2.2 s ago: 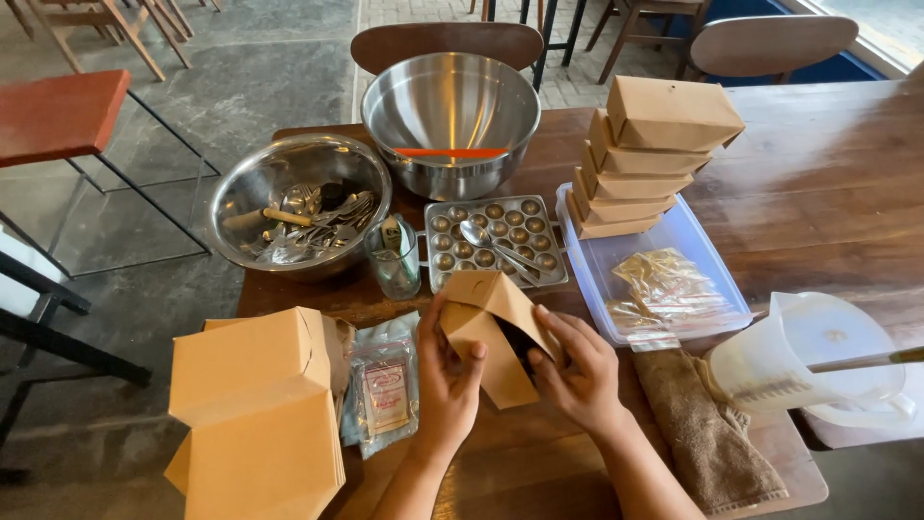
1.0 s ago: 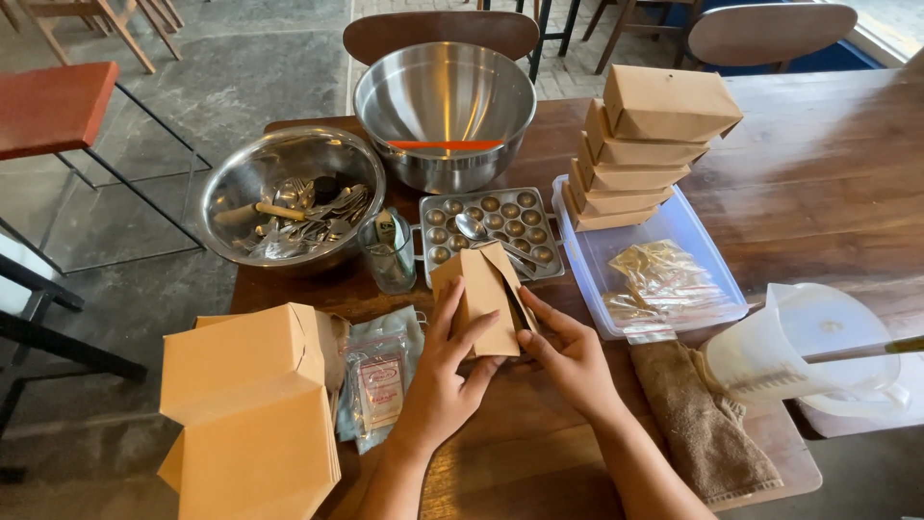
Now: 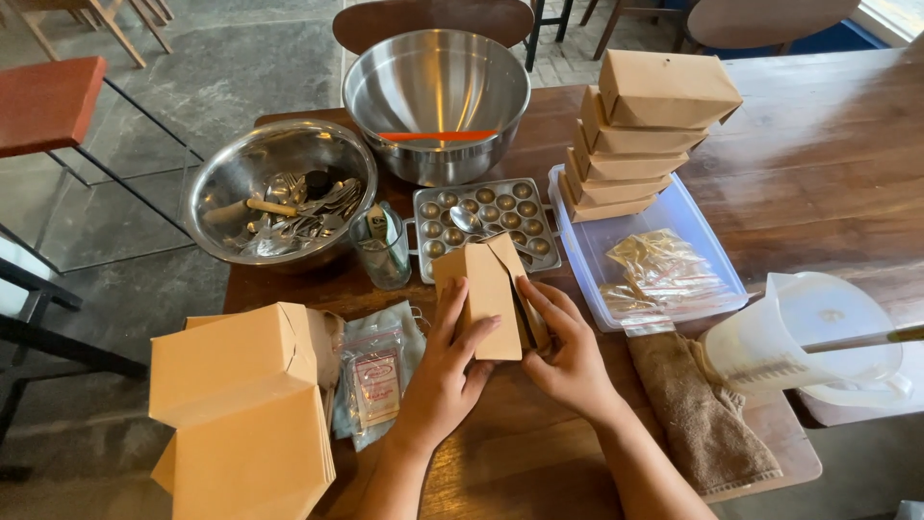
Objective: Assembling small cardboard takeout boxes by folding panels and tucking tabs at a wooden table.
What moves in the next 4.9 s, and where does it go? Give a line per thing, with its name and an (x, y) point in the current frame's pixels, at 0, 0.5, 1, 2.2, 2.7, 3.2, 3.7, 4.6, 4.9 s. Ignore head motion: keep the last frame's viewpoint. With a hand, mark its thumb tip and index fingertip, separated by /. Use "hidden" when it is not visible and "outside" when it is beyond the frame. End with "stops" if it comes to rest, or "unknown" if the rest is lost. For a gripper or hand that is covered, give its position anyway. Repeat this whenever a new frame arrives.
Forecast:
brown cardboard takeout box: (487, 298) (489, 297) (493, 293) (479, 295) (486, 288) (485, 289) (482, 291) (491, 340) (490, 336)
left hand: (490, 355)/(497, 320) (485, 353)/(497, 322) (494, 353)/(484, 321) (455, 336)/(430, 303) (490, 360)/(480, 311) (507, 358)/(510, 345) (500, 352)/(507, 347) (484, 350)/(478, 316) (497, 352)/(503, 340)
right hand: (538, 353)/(519, 281) (543, 354)/(527, 276) (516, 344)/(543, 278) (520, 371)/(538, 279) (506, 363)/(535, 290) (526, 338)/(537, 289) (525, 340)/(535, 287) (502, 362)/(519, 301) (514, 347)/(526, 301)

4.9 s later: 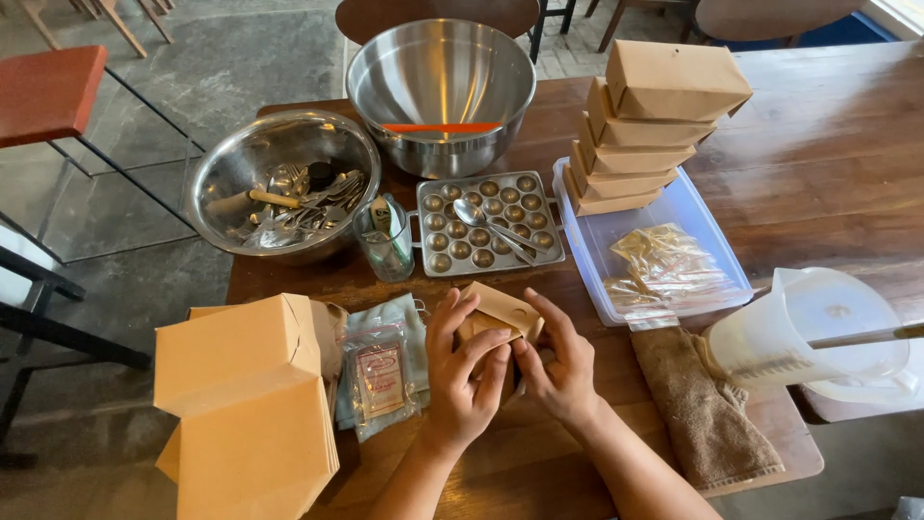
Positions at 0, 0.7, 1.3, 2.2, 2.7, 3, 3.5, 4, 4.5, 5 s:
brown cardboard takeout box: (495, 329) (497, 347) (496, 356) (459, 328) (501, 335) (504, 335) (501, 343) (507, 340) (500, 342) (502, 332)
left hand: (502, 345)/(508, 333) (471, 347)/(475, 307) (471, 339)/(492, 310) (397, 350)/(394, 304) (486, 340)/(475, 327) (489, 342)/(481, 334) (492, 353)/(489, 343) (473, 345)/(473, 333) (452, 335)/(457, 331) (488, 347)/(473, 300)
right hand: (518, 341)/(531, 294) (520, 345)/(530, 288) (501, 346)/(498, 288) (488, 365)/(484, 313) (526, 346)/(527, 336) (530, 344)/(533, 334) (529, 343)/(525, 337) (544, 332)/(533, 325) (541, 332)/(523, 326) (534, 340)/(529, 331)

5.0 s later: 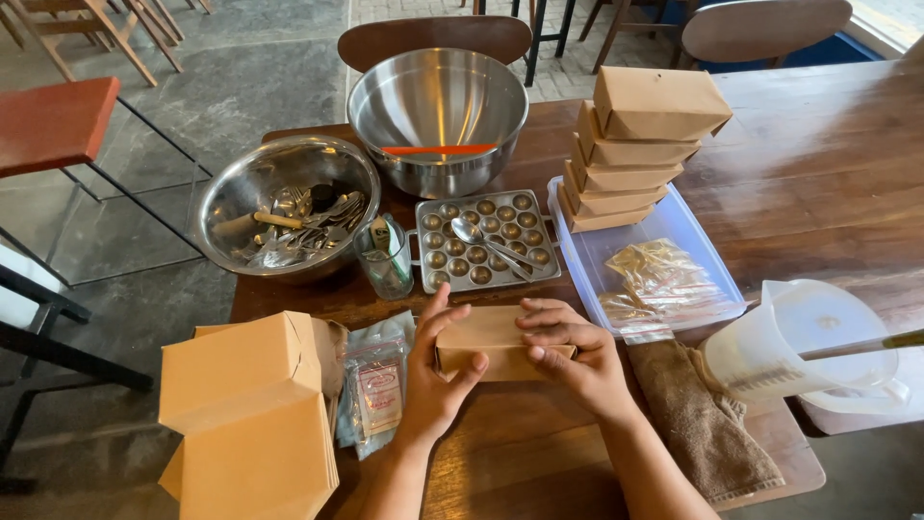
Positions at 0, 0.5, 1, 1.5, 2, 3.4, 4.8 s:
brown cardboard takeout box: (498, 344) (487, 341) (496, 336) (495, 360) (495, 345) (523, 320) (499, 320)
left hand: (484, 358)/(470, 313) (455, 343)/(449, 297) (459, 353)/(431, 290) (467, 348)/(469, 325) (455, 325)/(460, 318) (498, 371)/(443, 330) (432, 368)/(435, 311)
right hand: (530, 351)/(524, 342) (529, 349)/(508, 339) (529, 357)/(553, 277) (522, 362)/(525, 322) (523, 325)/(531, 296) (578, 347)/(608, 307) (550, 315)/(557, 298)

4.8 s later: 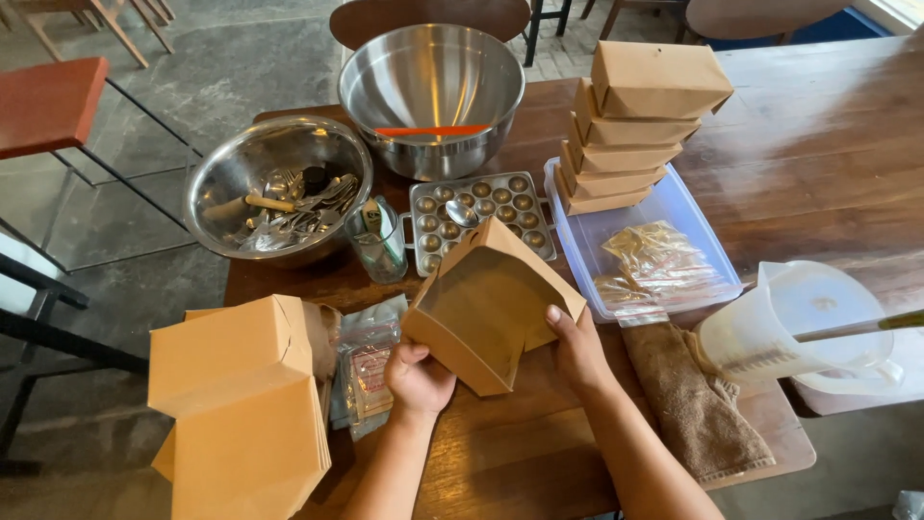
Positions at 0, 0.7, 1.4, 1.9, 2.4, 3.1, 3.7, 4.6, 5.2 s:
brown cardboard takeout box: (491, 305) (480, 293) (532, 297) (529, 289) (528, 288) (515, 280) (509, 278) (485, 266) (455, 262)
small clear plastic sachet: (631, 300) (631, 300) (631, 300) (621, 294) (618, 293) (619, 297) (503, 320) (481, 304) (450, 293)
left hand: (424, 353)/(427, 296) (413, 335)/(427, 302) (488, 373)/(482, 309) (497, 374)/(488, 307) (497, 371)/(489, 313) (492, 368)/(478, 305) (509, 357)/(476, 299) (456, 346)/(450, 298) (428, 330)/(427, 291)
right hand: (542, 300)/(550, 283) (592, 276)/(584, 250) (634, 308)/(633, 309) (633, 295)/(629, 292) (632, 281)/(625, 277) (628, 295)/(631, 299) (527, 288)/(533, 291) (589, 209)/(605, 187) (516, 240)/(527, 198)

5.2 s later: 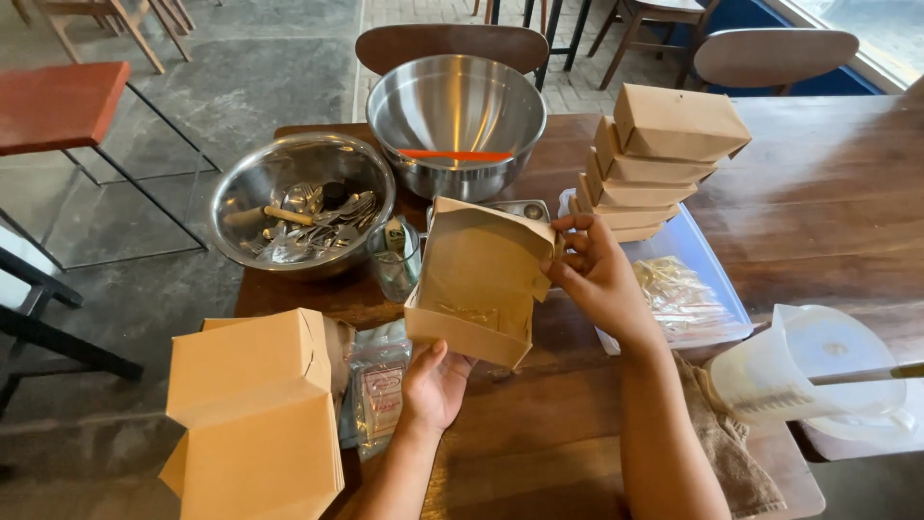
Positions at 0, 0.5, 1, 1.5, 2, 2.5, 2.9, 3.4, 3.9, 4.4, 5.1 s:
brown cardboard takeout box: (479, 282) (466, 277) (497, 280) (463, 285) (435, 315) (445, 298) (452, 306) (483, 350) (480, 352) (488, 354) (452, 346)
left hand: (445, 348)/(445, 309) (427, 334)/(435, 299) (458, 341)/(455, 303) (394, 317)/(420, 305) (388, 325)/(421, 301) (465, 332)/(404, 293) (470, 366)/(418, 297) (480, 352)/(459, 320) (462, 344)/(464, 335) (469, 341)/(471, 336) (417, 341)/(426, 299)
right hand: (546, 264)/(557, 223) (538, 294)/(528, 238) (526, 278)/(545, 225) (532, 313)/(517, 242) (481, 378)/(451, 297) (475, 367)/(465, 285) (473, 369)/(488, 265) (485, 352)/(474, 297) (497, 349)/(474, 300) (504, 347)/(482, 303) (448, 352)/(436, 294)

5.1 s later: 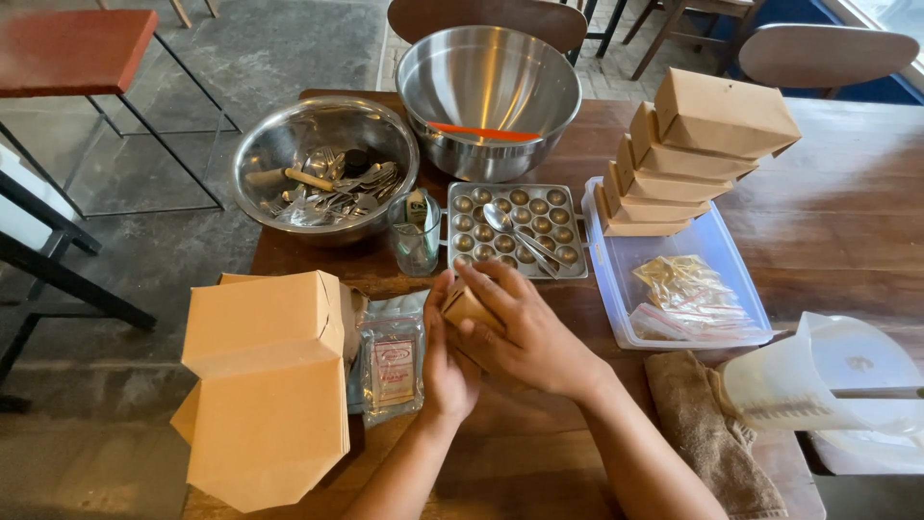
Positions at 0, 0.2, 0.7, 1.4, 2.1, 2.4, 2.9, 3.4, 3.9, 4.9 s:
brown cardboard takeout box: (469, 321) (464, 319) (462, 299) (481, 296) (523, 320) (524, 303) (523, 303) (519, 315) stops
unfolded brown cardboard box blank: (270, 371) (270, 371) (270, 371) (270, 371) (270, 371) (270, 371) (270, 371) (270, 371) (270, 371) (275, 350)
left hand: (431, 316)/(442, 275) (412, 323)/(433, 277) (393, 300)/(431, 270) (416, 332)/(426, 280) (488, 318)/(467, 299) (506, 338)/(478, 288) (498, 349)/(478, 280) outside/(336, 488) outside (355, 447)/(306, 404)
right hand: (462, 327)/(455, 269) (450, 331)/(443, 263) (521, 319)/(502, 260) (512, 339)/(499, 278) (534, 358)/(550, 284) (543, 340)/(558, 298) (533, 341)/(553, 285) (407, 450)/(403, 439) (301, 500)/(284, 453) (308, 443)/(301, 410)

